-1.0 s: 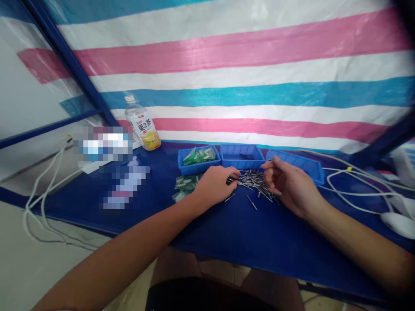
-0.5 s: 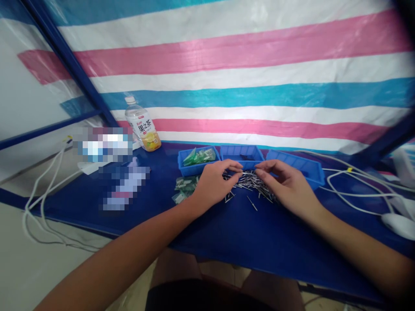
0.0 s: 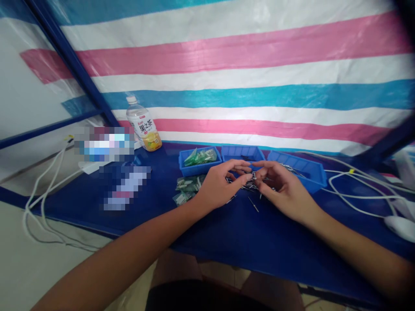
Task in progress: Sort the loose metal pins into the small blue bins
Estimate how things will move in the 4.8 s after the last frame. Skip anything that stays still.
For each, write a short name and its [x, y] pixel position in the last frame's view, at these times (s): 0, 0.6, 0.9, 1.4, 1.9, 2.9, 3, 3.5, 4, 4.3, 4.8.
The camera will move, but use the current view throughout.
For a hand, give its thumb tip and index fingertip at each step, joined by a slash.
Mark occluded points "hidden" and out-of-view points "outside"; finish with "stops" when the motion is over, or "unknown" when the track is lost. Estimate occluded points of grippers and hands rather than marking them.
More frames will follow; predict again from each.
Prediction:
thin silver metal pin: hidden hidden hidden hidden hidden [247, 174] [248, 176] [248, 179] [252, 178] [281, 155] hidden
left hand: [250, 178]/[251, 166] [253, 185]/[259, 174] [251, 180]/[254, 174] [248, 180]/[234, 171] [252, 181]/[245, 165] [248, 181]/[240, 179] [249, 182]/[237, 180] [246, 181]/[243, 177] [249, 184]/[247, 167] [247, 197]/[250, 184] [240, 187]/[245, 185]
right hand: [256, 182]/[254, 168] [258, 180]/[259, 178] [255, 184]/[255, 181] [257, 179]/[254, 169] [254, 184]/[253, 169] [255, 182]/[251, 178] [257, 180]/[251, 171] [253, 184]/[247, 182] [254, 183]/[256, 195] [278, 158]/[267, 170] [268, 168]/[261, 181]

